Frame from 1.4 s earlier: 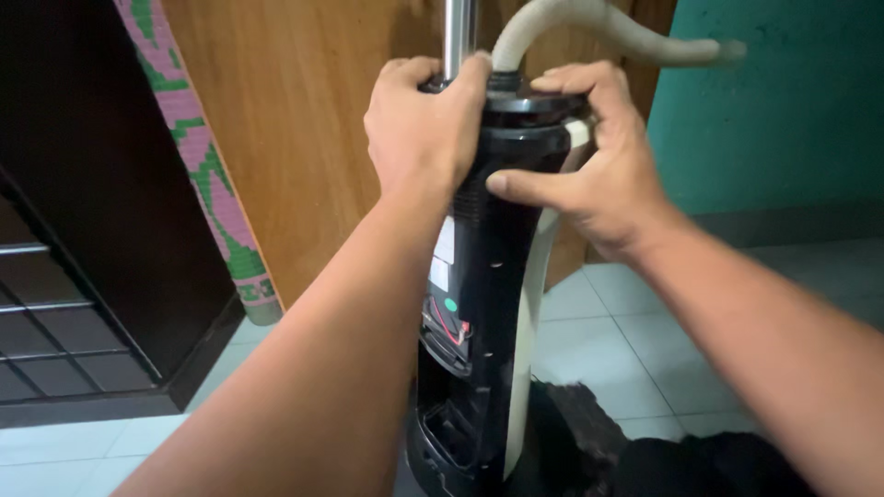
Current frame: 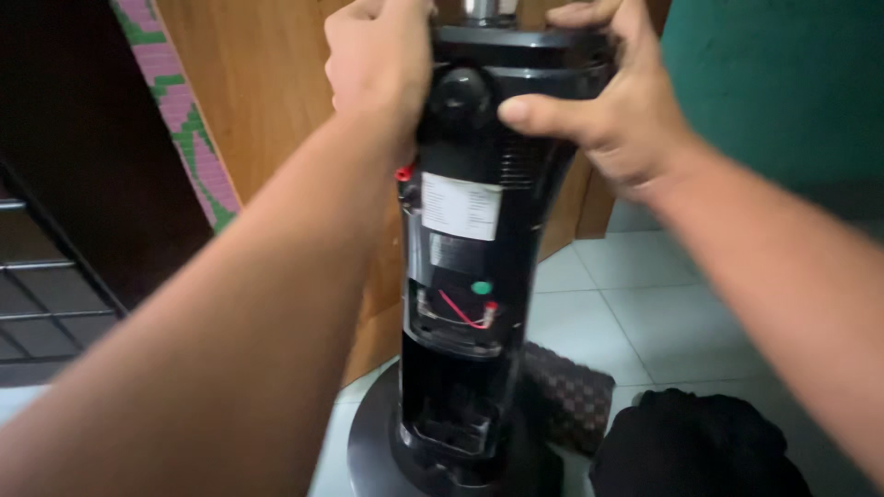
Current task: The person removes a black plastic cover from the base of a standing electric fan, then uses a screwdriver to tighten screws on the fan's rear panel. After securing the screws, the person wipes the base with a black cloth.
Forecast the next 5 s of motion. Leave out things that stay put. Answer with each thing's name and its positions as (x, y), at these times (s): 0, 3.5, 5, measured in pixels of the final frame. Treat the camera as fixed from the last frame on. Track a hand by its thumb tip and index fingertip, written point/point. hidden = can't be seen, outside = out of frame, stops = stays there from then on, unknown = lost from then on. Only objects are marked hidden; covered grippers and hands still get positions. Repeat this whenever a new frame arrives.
black standing fan body: (467, 276) (432, 398) (448, 409)
right hand: (510, 116)/(557, 16) (488, 348)/(514, 289) (485, 359)/(491, 323)

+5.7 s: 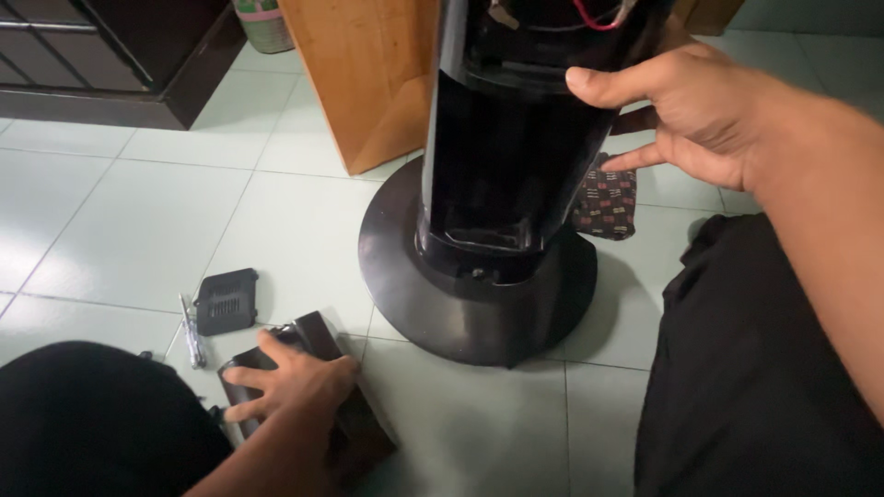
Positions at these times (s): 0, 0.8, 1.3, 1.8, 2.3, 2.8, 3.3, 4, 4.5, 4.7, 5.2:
black standing fan body: (504, 131) hidden hidden (491, 158) (561, 12) outside stops
black vented plastic cover: (226, 301) hidden hidden (237, 218) (427, 16) hidden outside outside outside outside outside
dark translucent plastic tank: (304, 400) (320, 373) stops

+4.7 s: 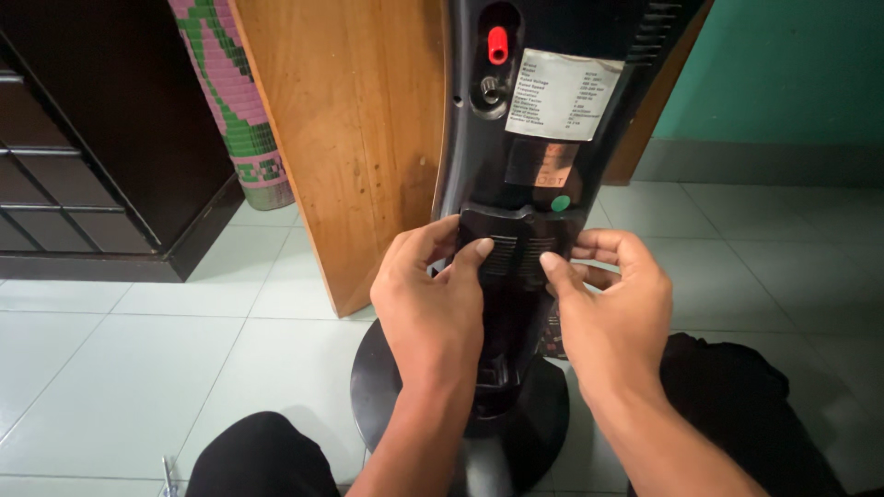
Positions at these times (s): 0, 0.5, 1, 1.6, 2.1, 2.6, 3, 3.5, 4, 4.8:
black standing fan body: (528, 200) (528, 200) (528, 200) (510, 235) (504, 239) (501, 243) (495, 264) (496, 273) stops
black vented plastic cover: (518, 247) (512, 245) (511, 248) (507, 246) (502, 251) (502, 244) stops
left hand: (482, 241)/(458, 219) (475, 238)/(449, 225) (490, 231)/(451, 230) (503, 225)/(459, 130) (495, 229)/(442, 137) (505, 269)/(434, 155) (467, 255)/(424, 181) (456, 259)/(427, 206) (485, 277)/(439, 204) (482, 251)/(459, 227)
right hand: (548, 260)/(569, 245) (544, 244)/(566, 244) (535, 234)/(563, 260) (523, 226)/(569, 155) (518, 234)/(557, 165) (508, 284)/(555, 181) (541, 253)/(566, 182) (551, 246)/(568, 183) (546, 243)/(562, 189) (536, 245)/(564, 188)

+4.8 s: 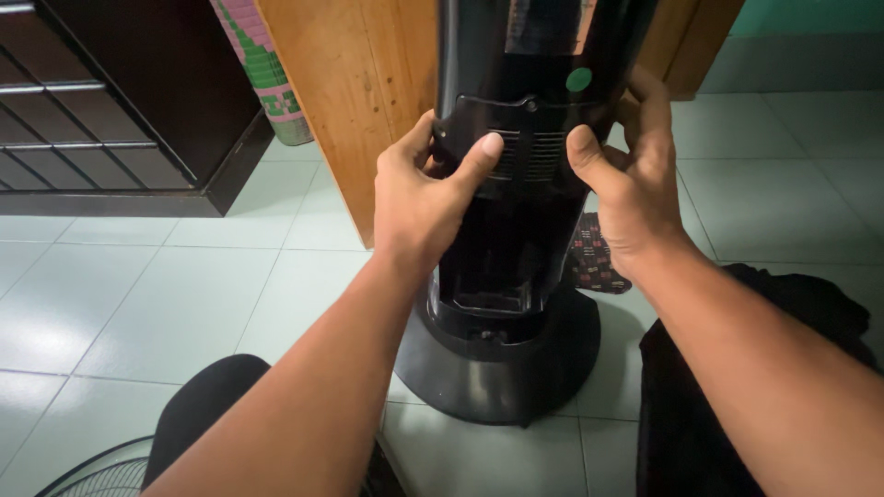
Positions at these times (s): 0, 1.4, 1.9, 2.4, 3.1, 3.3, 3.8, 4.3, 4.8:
black standing fan body: (519, 179) (472, 252) (454, 273) (465, 196) (513, 66) (513, 66) (522, 65) (525, 80) (518, 74)
clear-handled screwdriver: hidden hidden hidden (74, 231) (571, 197) (662, 195) (605, 245) (578, 185) (567, 166)
left hand: (498, 147)/(474, 123) (190, 382)/(178, 392) unknown
right hand: (565, 132)/(607, 65) (505, 195)/(563, 137) (522, 201)/(529, 194) (503, 176)/(571, 100) (568, 223)/(553, 230) (645, 226)/(629, 238) (606, 267)/(596, 281) (576, 198)/(566, 237) (558, 174)/(546, 219)

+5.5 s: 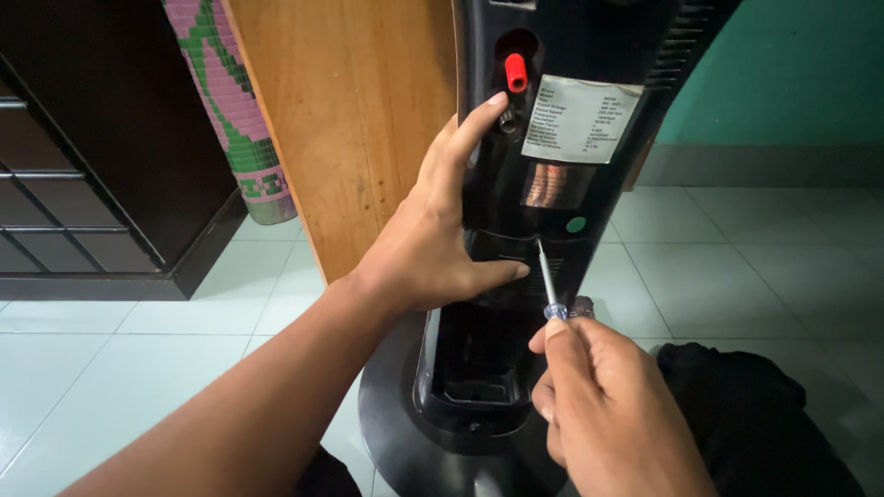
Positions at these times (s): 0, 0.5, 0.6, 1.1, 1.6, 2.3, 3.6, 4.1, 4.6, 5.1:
right hand: (546, 321)/(536, 357) (551, 316)/(531, 359) (555, 318)/(529, 354) (597, 299)/(565, 319) (564, 329)/(551, 342) (559, 317)/(537, 333) (557, 304)/(548, 327) (553, 316)/(545, 333) stops

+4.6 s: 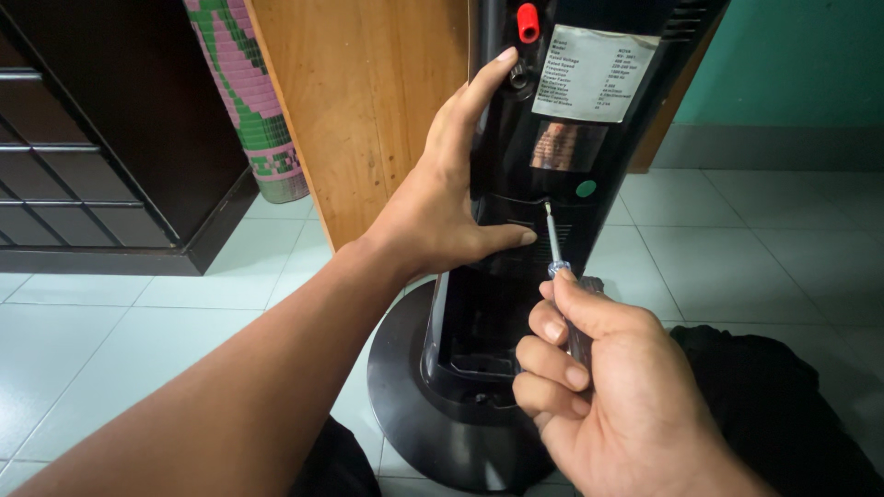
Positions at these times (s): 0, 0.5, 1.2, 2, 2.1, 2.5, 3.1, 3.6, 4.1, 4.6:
right hand: (564, 282)/(556, 296) (570, 287)/(553, 300) (590, 257)/(571, 292) (580, 274)/(566, 302) (560, 269)/(560, 297) (574, 268)/(538, 290) (566, 285)/(543, 303) (554, 279)/(538, 295) (549, 286)/(534, 300) (548, 286)/(536, 302)

